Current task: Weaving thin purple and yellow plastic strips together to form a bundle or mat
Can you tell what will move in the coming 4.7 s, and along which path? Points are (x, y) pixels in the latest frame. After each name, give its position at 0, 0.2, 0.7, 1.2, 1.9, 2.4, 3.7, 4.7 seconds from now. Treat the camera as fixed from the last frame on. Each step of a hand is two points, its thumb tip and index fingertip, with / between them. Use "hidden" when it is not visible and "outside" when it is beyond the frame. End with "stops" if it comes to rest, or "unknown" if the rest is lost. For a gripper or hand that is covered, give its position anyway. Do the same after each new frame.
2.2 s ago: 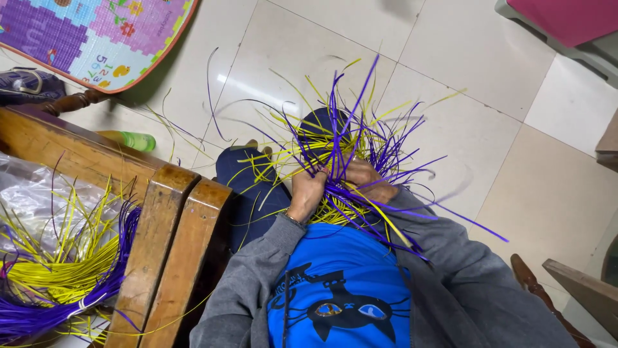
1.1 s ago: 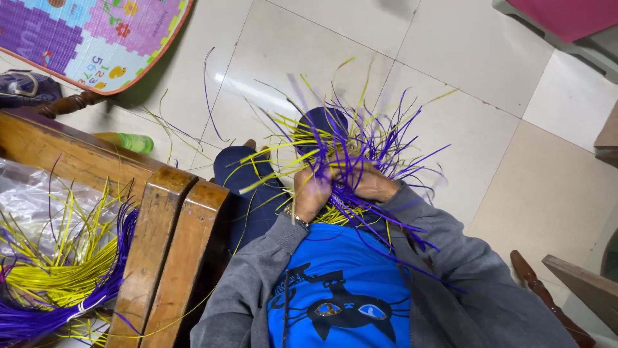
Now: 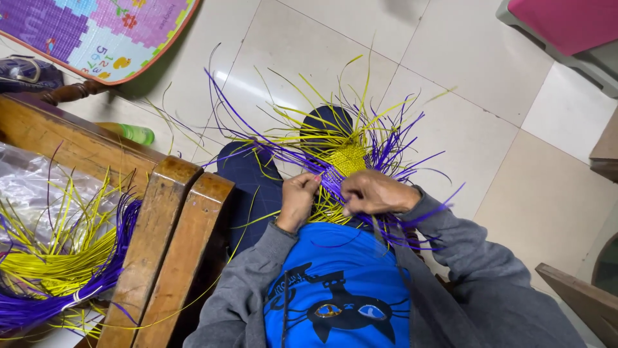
purple and yellow woven strip piece: (343, 169) (341, 169) (338, 170) (339, 170) (337, 171) (338, 172) (337, 174) (318, 171)
left hand: (318, 179)/(321, 180) (316, 177)/(320, 177) (315, 176)/(319, 183) (315, 178)/(319, 183) (316, 177)/(320, 176) (318, 177)/(321, 178) (313, 175)/(316, 181) (309, 180)/(306, 183)
right hand: (345, 212)/(348, 203) (328, 178)/(311, 170) (328, 175)/(311, 167) (318, 176)/(315, 176) (326, 183)/(322, 183) (317, 170)/(317, 174) (316, 171)/(313, 170) (286, 179)/(288, 175)

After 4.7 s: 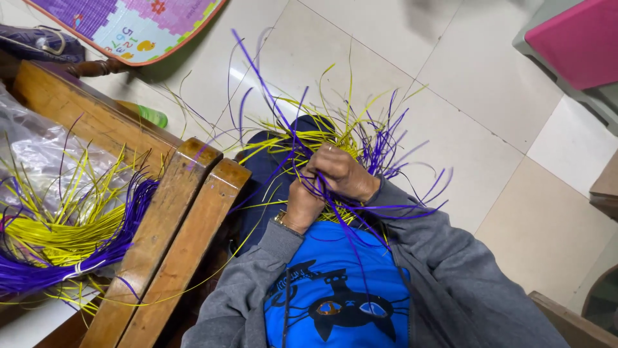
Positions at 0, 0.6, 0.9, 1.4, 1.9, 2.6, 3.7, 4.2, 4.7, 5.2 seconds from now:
left hand: (323, 178)/(320, 181) (311, 175)/(313, 176) (312, 176)/(314, 178) (320, 174)/(318, 182) (325, 171)/(319, 175) (321, 172)/(318, 175) (324, 168)/(318, 169) (323, 163)/(320, 142) (326, 172)/(318, 139) (321, 167)/(314, 135)
right hand: (307, 173)/(308, 170) (313, 175)/(310, 174) (322, 180)/(318, 177) (323, 199)/(329, 183) (325, 215)/(329, 191) (321, 215)/(327, 194) (323, 170)/(319, 160) (324, 164)/(321, 167) (322, 168)/(320, 165) (323, 164)/(321, 156)

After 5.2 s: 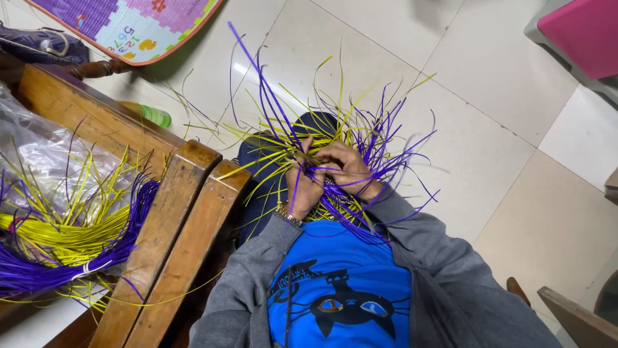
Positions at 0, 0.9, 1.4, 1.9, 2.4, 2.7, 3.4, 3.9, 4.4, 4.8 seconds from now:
left hand: (320, 166)/(311, 134) (316, 164)/(312, 169) (311, 169)/(313, 175) (311, 170)/(312, 171) (311, 172)/(315, 174) (312, 174)/(318, 173) (314, 172)/(318, 174) (312, 170)/(313, 173) (313, 163)/(313, 167) (312, 174)/(311, 183)
right hand: (321, 164)/(319, 156) (329, 167)/(324, 158) (322, 169)/(314, 155) (309, 163)/(305, 163) (320, 173)/(316, 173) (321, 163)/(321, 164) (325, 167)/(325, 167) (318, 159)/(314, 158) (332, 187)/(326, 195) (344, 180)/(334, 186)

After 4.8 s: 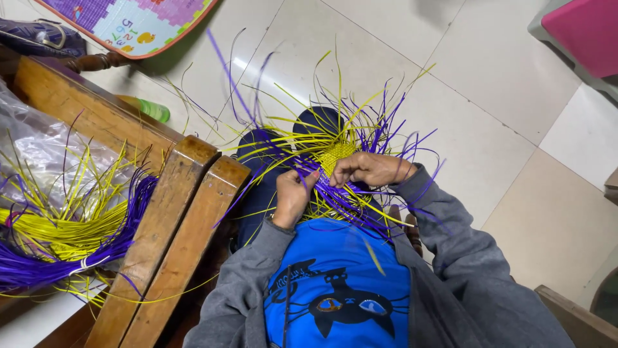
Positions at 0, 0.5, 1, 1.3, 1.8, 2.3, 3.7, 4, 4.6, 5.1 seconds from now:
left hand: (315, 171)/(313, 180) (313, 177)/(315, 183) (311, 176)/(316, 178) (311, 176)/(317, 180) (310, 175)/(317, 171) (310, 173)/(311, 170) (319, 167)/(320, 169) (317, 171)/(319, 176) (316, 169)/(319, 170) (319, 173)/(323, 172)
right hand: (347, 177)/(337, 183) (334, 170)/(315, 166) (323, 165)/(310, 165) (312, 171)/(306, 167) (310, 167)/(306, 169) (317, 171)/(316, 172) (319, 163)/(316, 162) (324, 176)/(322, 172) (321, 168)/(316, 167) (318, 165)/(320, 169)

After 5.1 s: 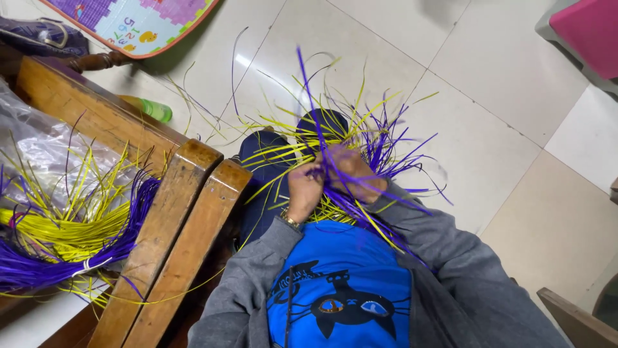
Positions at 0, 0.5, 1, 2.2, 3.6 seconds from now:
left hand: (320, 171)/(325, 170) (320, 168)/(325, 167) (321, 161)/(322, 171) (331, 155)/(328, 162) (322, 165)/(324, 170)
right hand: (320, 165)/(322, 168) (330, 174)/(326, 173) (320, 198)/(324, 180) (302, 231)/(304, 233) (329, 167)/(323, 166)

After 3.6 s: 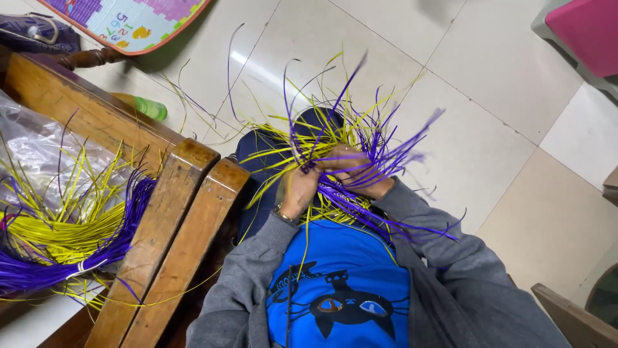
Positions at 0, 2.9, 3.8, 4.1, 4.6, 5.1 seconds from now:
purple and yellow woven strip piece: (340, 174) (354, 167) (343, 148) stops
left hand: (320, 164)/(322, 169) outside (316, 160)/(325, 151) (300, 186)/(307, 163) (334, 149)/(351, 143) (368, 162)/(377, 157)
right hand: (327, 166)/(321, 166) (330, 199)/(336, 183) (305, 228)/(292, 192) (305, 230)/(295, 203) (305, 233)/(297, 211) (304, 233)/(297, 211)

